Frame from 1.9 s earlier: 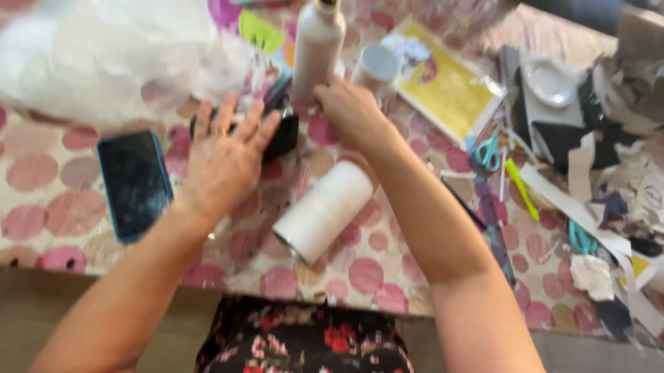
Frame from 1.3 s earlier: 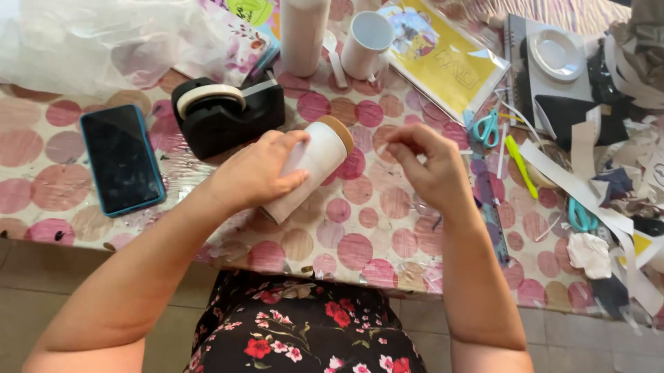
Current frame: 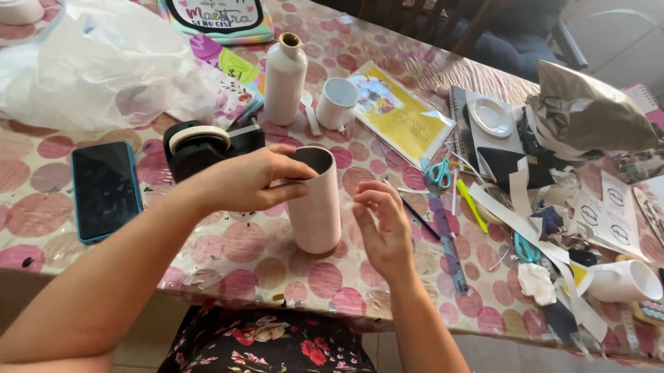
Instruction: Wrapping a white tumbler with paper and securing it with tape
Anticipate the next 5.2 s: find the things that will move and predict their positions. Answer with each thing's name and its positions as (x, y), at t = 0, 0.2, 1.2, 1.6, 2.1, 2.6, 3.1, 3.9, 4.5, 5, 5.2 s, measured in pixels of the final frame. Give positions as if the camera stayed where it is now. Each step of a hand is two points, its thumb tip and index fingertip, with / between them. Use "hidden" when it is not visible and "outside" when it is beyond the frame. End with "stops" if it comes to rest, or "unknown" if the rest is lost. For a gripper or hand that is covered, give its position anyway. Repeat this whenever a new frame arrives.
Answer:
paper-wrapped white tumbler with cork base: (313, 204) (324, 204) (328, 205) (328, 205) (319, 209) (353, 171) (352, 164) (352, 164) (357, 174) (360, 179) (361, 179)
strip of tape: (356, 191) (358, 193) (341, 180) (342, 181) (336, 187) hidden hidden hidden hidden hidden hidden
strip of tape: hidden hidden hidden hidden hidden hidden (234, 127) (322, 157) (400, 183) (376, 175) (377, 174)
left hand: (305, 194)/(312, 183) (329, 193)/(333, 184) (338, 192)/(338, 185) (340, 189)/(330, 192) (323, 186)/(318, 186) (213, 154)/(216, 130) (186, 136)/(202, 126) (241, 136)/(255, 125) (372, 188)/(373, 169) (365, 188)/(362, 173) (365, 192)/(363, 174)
right hand: (355, 207)/(357, 194) (362, 193)/(362, 188) (351, 180)/(357, 181) (346, 182)/(350, 167) (356, 181)/(345, 182) (360, 172)/(361, 165) (241, 122)/(241, 120) (279, 130)/(275, 125) (402, 181)/(407, 177) (384, 178)/(388, 177) (386, 178)/(390, 178)

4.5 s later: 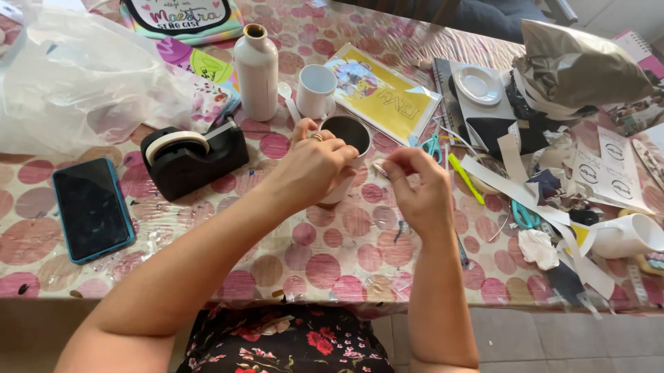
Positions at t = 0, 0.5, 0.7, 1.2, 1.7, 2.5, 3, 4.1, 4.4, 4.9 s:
paper-wrapped white tumbler with cork base: (337, 164) (341, 168) (341, 168) (344, 167) (344, 169) (330, 153) (324, 149) (324, 149) (324, 149) (330, 155)
strip of tape: (379, 167) (354, 162) (355, 161) (359, 162) (360, 162) hidden hidden hidden hidden hidden
strip of tape: hidden hidden hidden hidden hidden hidden (204, 134) (224, 122) (342, 152) (343, 148)
left hand: (354, 175)/(353, 155) (346, 176)/(340, 162) (346, 180)/(342, 162) (356, 171)/(347, 168) (357, 171)/(343, 170) (310, 125)/(316, 129) (183, 144)/(184, 131) (208, 143)/(219, 128) (316, 164)/(318, 128) (329, 171)/(333, 143)
right hand: (380, 165)/(385, 160) (362, 164)/(365, 162) (364, 164)/(368, 163) (365, 163)/(370, 163) (368, 156)/(361, 155) (393, 116)/(381, 98) (221, 141)/(218, 130) (253, 124)/(255, 127) (348, 154)/(360, 130) (346, 156)/(359, 138)

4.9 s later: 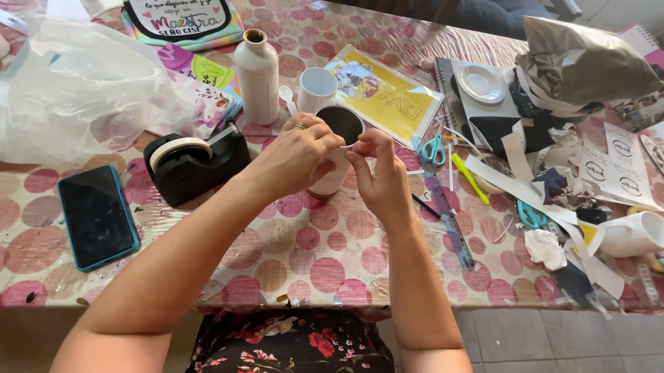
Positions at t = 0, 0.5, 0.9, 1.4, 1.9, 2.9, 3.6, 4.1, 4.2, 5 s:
paper-wrapped white tumbler with cork base: (333, 154) (331, 153) (332, 157) (329, 153) (331, 147) (331, 147) (283, 162) (270, 211) (272, 213) (278, 213)
strip of tape: hidden hidden hidden hidden hidden hidden (420, 185) (333, 180) (316, 182) (297, 188)
left hand: (332, 170)/(336, 143) (338, 164)/(338, 146) (340, 156)/(334, 155) (322, 152)/(330, 129) (176, 149)/(184, 138) (215, 142)/(221, 102) (297, 174)/(271, 176) (275, 246)/(274, 253) (274, 259)/(272, 253) (286, 212)/(286, 182)
right hand: (349, 155)/(362, 138) (351, 153)/(362, 139) (349, 149)/(351, 143) (343, 145)/(344, 126) (208, 133)/(212, 131) (259, 130)/(253, 123) (431, 175)/(430, 174) (339, 188)/(340, 188) (321, 189)/(321, 193) (299, 190)/(303, 196)

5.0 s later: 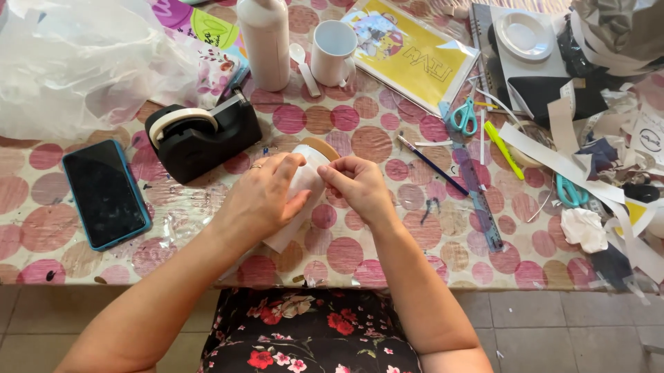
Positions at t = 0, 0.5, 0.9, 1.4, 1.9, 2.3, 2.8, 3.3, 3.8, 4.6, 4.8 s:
paper-wrapped white tumbler with cork base: (297, 194) (295, 193) (298, 195) (288, 191) (265, 193) (265, 193) (265, 193) (265, 193) (283, 202) (282, 195) (283, 194)
strip of tape: hidden hidden hidden hidden (212, 111) (240, 92) (262, 115) (289, 144) (266, 208) (276, 213) (278, 212)
left hand: (305, 193)/(306, 160) (306, 192)/(311, 164) (305, 191)/(309, 157) (286, 182)/(282, 147) (182, 140)/(170, 106) (206, 145)/(216, 102) (217, 143)/(228, 83) (230, 220)/(202, 179) (245, 221)/(255, 205) (268, 223)/(251, 191) (273, 224)/(255, 193)
right hand: (319, 169)/(323, 174) (316, 171)/(322, 176) (321, 177)/(331, 181) (341, 153)/(353, 151) (210, 101)/(214, 96) (253, 80)/(263, 82) (265, 92)/(271, 91) (295, 135)/(293, 132) (269, 209)/(284, 206) (278, 212)/(291, 212) (281, 209)/(294, 207)

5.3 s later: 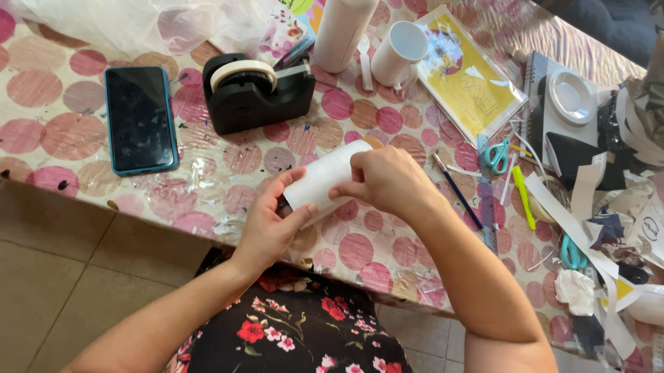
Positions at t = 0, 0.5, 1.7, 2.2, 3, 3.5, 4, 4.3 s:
strip of tape: hidden hidden (320, 67) (351, 74) (340, 164) (338, 165) (342, 161) (345, 163)
left hand: (310, 204)/(297, 169) (306, 198)/(293, 163) (276, 114)/(295, 58) (295, 124)/(311, 78) (336, 198)/(333, 174) (336, 198)/(335, 168) stops
right hand: (334, 186)/(362, 182) (329, 219)/(329, 183) (336, 65)/(336, 68) (361, 102)/(358, 89) (349, 162)/(356, 163) (346, 164)/(357, 163) (348, 158)/(361, 160) (352, 160)/(374, 152)

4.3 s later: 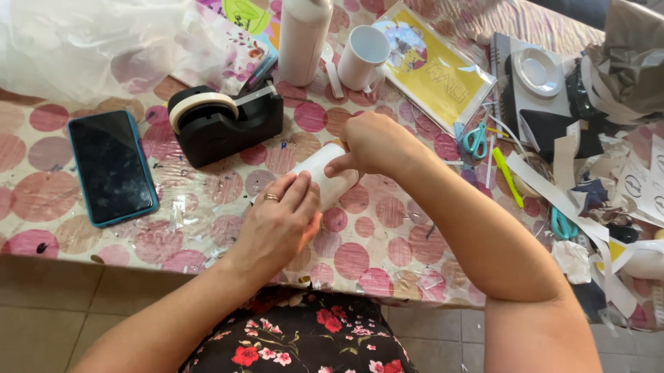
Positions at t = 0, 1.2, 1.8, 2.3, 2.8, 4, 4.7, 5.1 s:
paper-wrapped white tumbler with cork base: (316, 182) (305, 188) (305, 188) (305, 188) (305, 188) (300, 181) stops
strip of tape: hidden hidden (269, 85) (283, 89) (325, 94) (280, 214) (282, 208) (284, 208)
left hand: (318, 210)/(316, 184) (264, 169)/(241, 126) (223, 134)/(239, 98) (233, 133)/(246, 91) (271, 169)/(267, 122) (286, 225)/(269, 195) (288, 225)/(280, 205) (286, 227)/(281, 208)
right hand: (330, 169)/(351, 157) (253, 82)/(248, 82) (286, 71)/(299, 78) (290, 83)/(294, 85) (335, 97)/(338, 98) (292, 207)/(300, 204) (290, 202)/(301, 198) (288, 202)/(303, 195)

